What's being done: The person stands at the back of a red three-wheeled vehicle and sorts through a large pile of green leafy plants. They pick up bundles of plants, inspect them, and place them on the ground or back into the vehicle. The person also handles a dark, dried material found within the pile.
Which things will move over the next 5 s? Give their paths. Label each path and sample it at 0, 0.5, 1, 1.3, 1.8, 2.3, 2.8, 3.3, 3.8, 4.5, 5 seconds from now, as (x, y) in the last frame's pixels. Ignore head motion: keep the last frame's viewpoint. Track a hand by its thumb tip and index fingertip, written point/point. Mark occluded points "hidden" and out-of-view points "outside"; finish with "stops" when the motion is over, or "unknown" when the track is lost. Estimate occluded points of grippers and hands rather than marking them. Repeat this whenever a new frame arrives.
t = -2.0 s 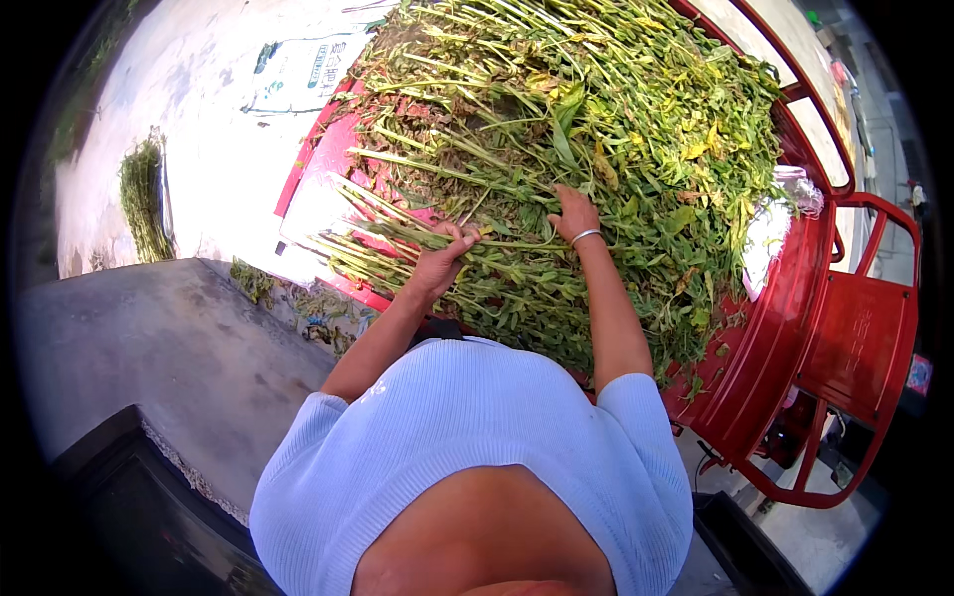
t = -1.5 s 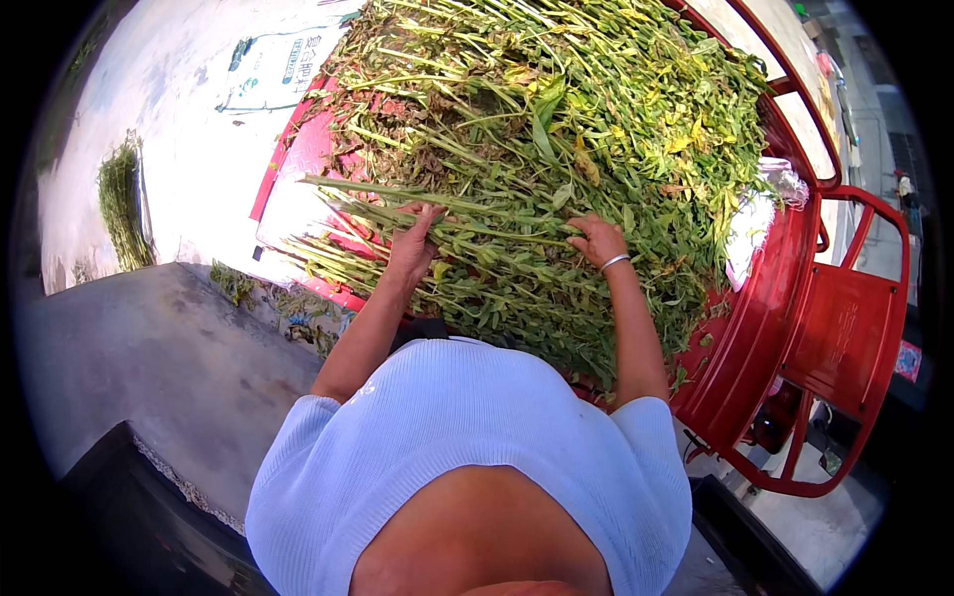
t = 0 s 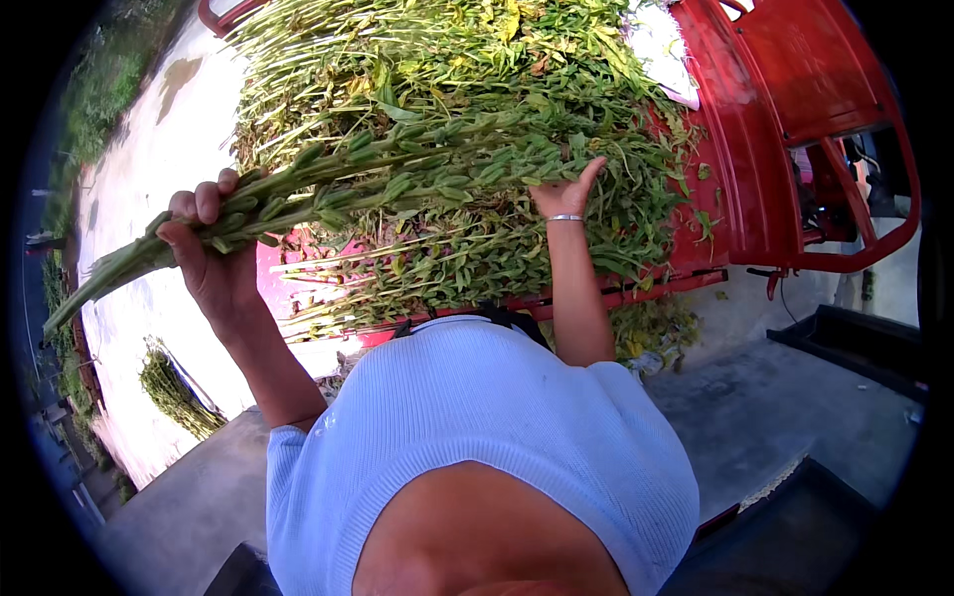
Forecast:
bundle of green sesame stalks: (395, 171) (463, 199) (467, 230) (458, 233) (465, 226) (467, 222) (453, 224) (399, 258) (448, 287) (429, 284) hidden
yellow-green leaf: hidden hidden (548, 170) (554, 168) (575, 170) (617, 164) (728, 262) hidden hidden hidden hidden
left hand: (164, 238)/(194, 227) (287, 228)/(303, 232) (306, 255)/(320, 256) (295, 260)/(313, 262) (287, 246)/(306, 252) (284, 248)/(301, 251) (267, 226)/(284, 233) (208, 265)/(234, 272) (329, 287)/(338, 287) (324, 312)/(314, 328) (288, 228)/(304, 217)
right hand: (607, 160)/(558, 140) (599, 177)/(585, 196) (612, 196)/(617, 202) (574, 181)/(602, 178) (573, 194)/(595, 174) (609, 172)/(607, 171) (723, 265)/(730, 275) (634, 229)/(595, 207) (606, 233)/(597, 241) (472, 189)/(472, 177) (486, 198)/(494, 185)

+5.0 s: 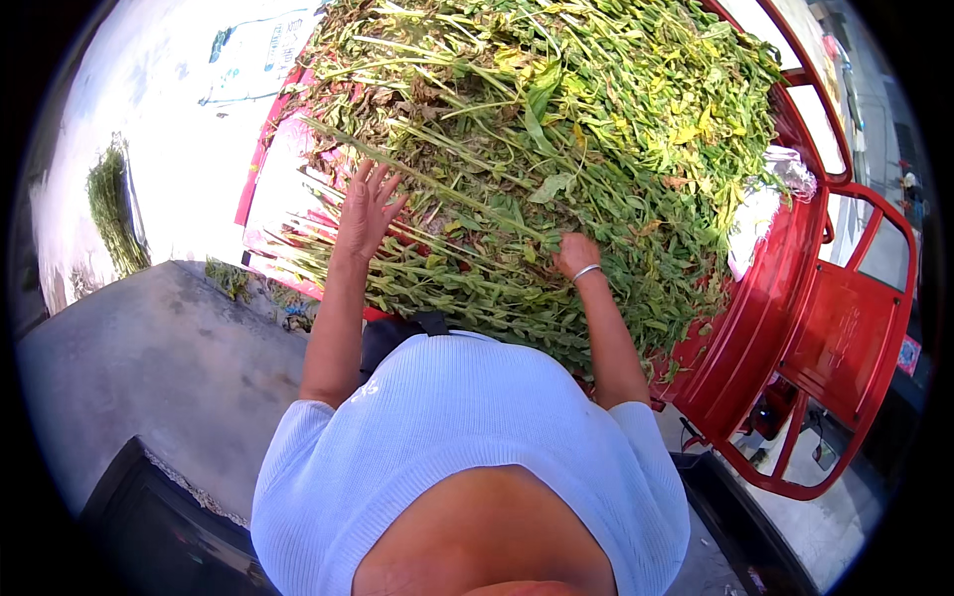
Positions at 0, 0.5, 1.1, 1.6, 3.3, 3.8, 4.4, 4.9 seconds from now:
bundle of green sesame stalks: (477, 209) (461, 250) (465, 238) (462, 222) (490, 265) (572, 321) (455, 303) (445, 292)
left hand: (355, 180)/(371, 163) (347, 195)/(372, 193) (357, 193)/(379, 183) (375, 164)/(402, 156) (380, 185)/(393, 207) outside/(290, 559) (320, 222)/(329, 241) (320, 208)/(328, 218)
right hand: (547, 256)/(560, 248) (558, 223)/(567, 210) (532, 244)/(533, 245) (541, 203)/(545, 195) (726, 311)/(754, 306) (658, 342)/(627, 287) (587, 339)/(577, 333) (561, 343)/(568, 345)

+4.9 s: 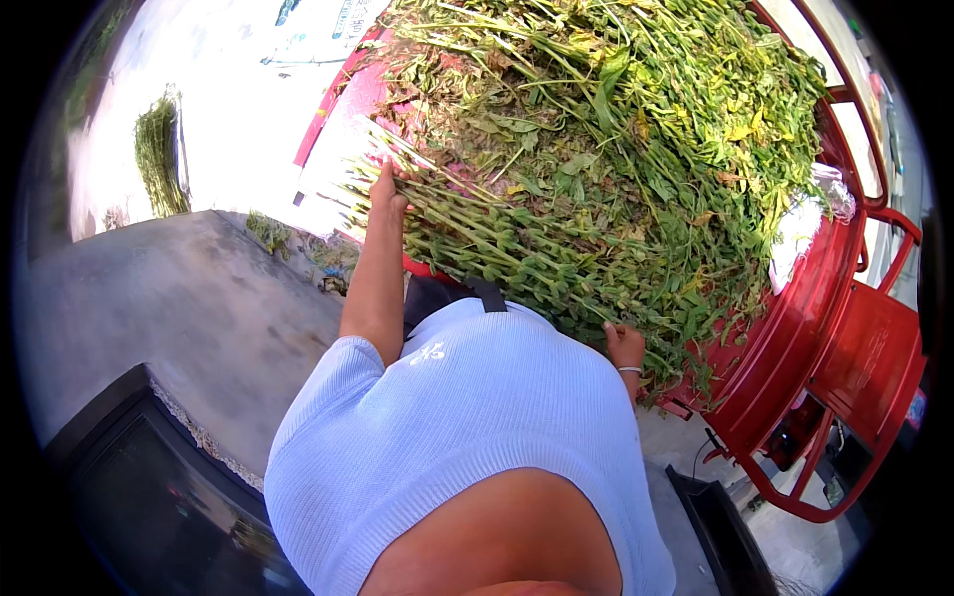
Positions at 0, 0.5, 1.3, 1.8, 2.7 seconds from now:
leafy green sesame stalks: hidden hidden (571, 135) (619, 154) hidden
left hand: (384, 157)/(391, 168) (407, 173)/(374, 182) (466, 82)/(473, 92) (492, 49)/(510, 48) (584, 172)/(578, 140)
right hand: (608, 320)/(614, 324) (603, 179)/(620, 159) (620, 184)/(626, 169) (643, 203)/(663, 188) (550, 531)/(551, 538)

